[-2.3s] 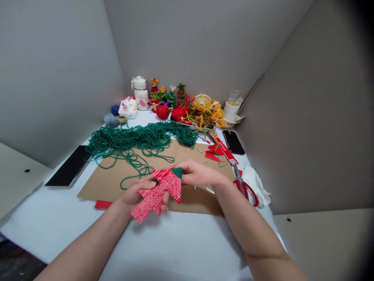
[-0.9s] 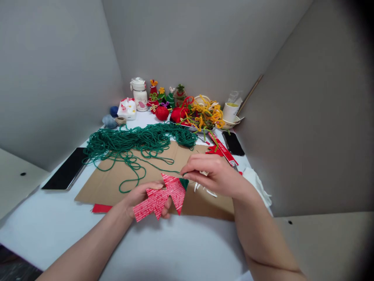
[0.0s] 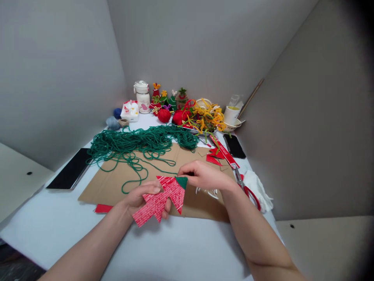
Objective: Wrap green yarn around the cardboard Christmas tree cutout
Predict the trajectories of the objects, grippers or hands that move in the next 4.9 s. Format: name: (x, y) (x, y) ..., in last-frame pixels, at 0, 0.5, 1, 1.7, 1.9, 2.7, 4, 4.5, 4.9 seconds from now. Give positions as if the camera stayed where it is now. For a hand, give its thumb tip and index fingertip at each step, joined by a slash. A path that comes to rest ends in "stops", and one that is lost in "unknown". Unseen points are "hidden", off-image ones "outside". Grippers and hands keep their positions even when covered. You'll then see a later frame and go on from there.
cardboard Christmas tree cutout: (164, 197) (162, 194) (166, 188) (167, 188) (166, 188) (168, 190) (159, 180) (159, 181) (163, 196)
left hand: (160, 190)/(169, 195) (158, 186)/(170, 185) (163, 182)/(171, 178) (164, 183)/(173, 179) (163, 183)/(172, 178) (166, 186)/(174, 182) (156, 174)/(163, 179) (160, 174)/(165, 178) (164, 185)/(169, 195)
right hand: (180, 179)/(184, 186) (182, 184)/(183, 191) (183, 166)/(179, 164) (180, 167)/(177, 167) (180, 169)/(178, 168) (179, 171)/(179, 174) (177, 164)/(176, 173) (185, 169)/(179, 174) (182, 179)/(180, 185)

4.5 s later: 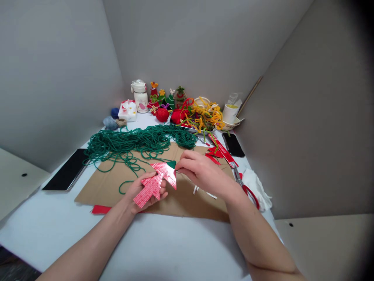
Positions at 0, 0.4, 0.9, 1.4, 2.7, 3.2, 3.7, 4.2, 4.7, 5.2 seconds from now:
cardboard Christmas tree cutout: (157, 181) (161, 196) (162, 203) (161, 199) (162, 187) (160, 184) (162, 187) (159, 184) (158, 180) (166, 173)
left hand: (157, 174)/(163, 178) (161, 185)/(167, 195) (161, 193)/(168, 202) (158, 189)/(174, 184) (161, 181)/(167, 181) (158, 179)/(165, 178) (162, 181)/(168, 179) (158, 177)/(166, 177) (157, 175)/(163, 175) (165, 182)/(164, 163)
right hand: (182, 169)/(177, 174) (180, 178)/(178, 184) (179, 183)/(176, 188) (175, 180)/(173, 185) (175, 168)/(177, 170) (175, 168)/(180, 172) (174, 167)/(173, 166) (176, 164)/(170, 163) (179, 167)/(178, 171) (177, 166)/(176, 174)

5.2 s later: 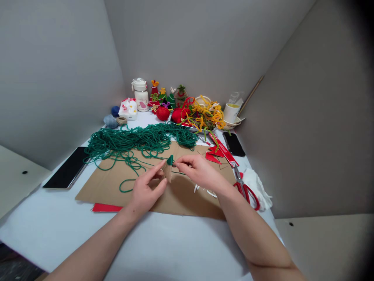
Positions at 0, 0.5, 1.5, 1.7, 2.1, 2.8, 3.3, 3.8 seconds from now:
cardboard Christmas tree cutout: (167, 172) (166, 173) (163, 183) (163, 183) (161, 181) (160, 179) (163, 189) (166, 201)
left hand: (166, 181)/(165, 161) (165, 181)/(163, 160) (159, 181)/(170, 185) (159, 182)/(169, 186) (159, 179)/(167, 184) (160, 174)/(165, 176) (165, 181)/(171, 185) (168, 192)/(174, 198)
right hand: (178, 165)/(177, 173) (175, 166)/(178, 174) (176, 167)/(181, 173) (176, 168)/(181, 174) (176, 164)/(177, 172) (183, 166)/(178, 171) (179, 173)/(178, 178) (181, 184)/(180, 186)

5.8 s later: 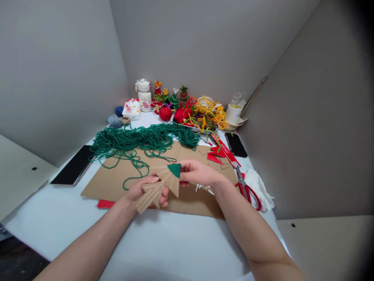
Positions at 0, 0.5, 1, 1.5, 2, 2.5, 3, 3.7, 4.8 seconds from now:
cardboard Christmas tree cutout: (161, 184) (155, 174) (160, 182) (166, 199) (166, 203) (163, 201) (161, 197) (157, 180) (165, 194)
left hand: (159, 179)/(165, 183) (156, 169)/(160, 171) (164, 175)/(168, 178) (169, 187)/(173, 192) (167, 195)/(174, 197) (164, 195)/(177, 194) (161, 190)/(180, 183) (157, 175)/(161, 181) (168, 183)/(172, 190)
right hand: (174, 179)/(171, 179) (182, 169)/(180, 172) (183, 174)/(180, 180) (181, 181)/(181, 186) (181, 186)/(180, 189) (176, 182)/(175, 186) (175, 178)/(178, 184) (174, 180)/(176, 184) (182, 180)/(180, 184)

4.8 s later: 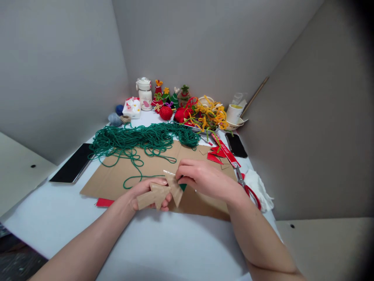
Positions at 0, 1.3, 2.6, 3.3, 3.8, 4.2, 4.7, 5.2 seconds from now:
cardboard Christmas tree cutout: (164, 193) (161, 191) (167, 185) (165, 180) (169, 188) (169, 189) (170, 189) (166, 188)
left hand: (168, 182)/(172, 189) (160, 184)/(167, 192) (168, 178)/(171, 181) (165, 175)/(168, 173) (170, 182)/(174, 172) (171, 183)/(174, 176) (170, 183)/(174, 175) (169, 181)/(171, 172)
right hand: (182, 179)/(180, 184) (175, 177)/(174, 179) (176, 169)/(175, 168) (178, 166)/(176, 161) (179, 170)/(178, 170) (180, 172)/(179, 172) (178, 171)/(177, 171) (175, 168)/(175, 170)

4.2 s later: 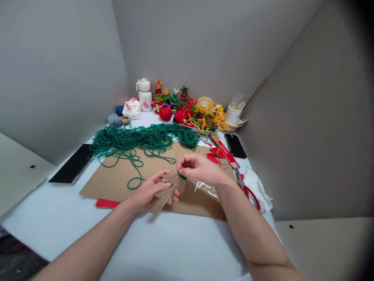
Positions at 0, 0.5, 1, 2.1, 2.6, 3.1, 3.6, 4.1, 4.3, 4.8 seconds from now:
cardboard Christmas tree cutout: (169, 190) (169, 190) (166, 188) (167, 188) (166, 189) (162, 178) (167, 176) (167, 176) (167, 176) (168, 184)
left hand: (170, 184)/(173, 176) (170, 184)/(174, 175) (168, 181)/(171, 172) (168, 181)/(171, 173) (169, 182)/(172, 173) (160, 174)/(165, 173) (165, 175)/(170, 176) (164, 175)/(170, 174) (165, 174)/(170, 172) (166, 180)/(169, 161)
right hand: (179, 172)/(179, 172) (178, 172)/(177, 172) (175, 169)/(175, 171) (179, 170)/(176, 171) (177, 169)/(175, 171) (181, 159)/(179, 164) (178, 162)/(181, 166) (178, 162)/(180, 165) (178, 163)/(180, 165) (180, 159)/(170, 157)

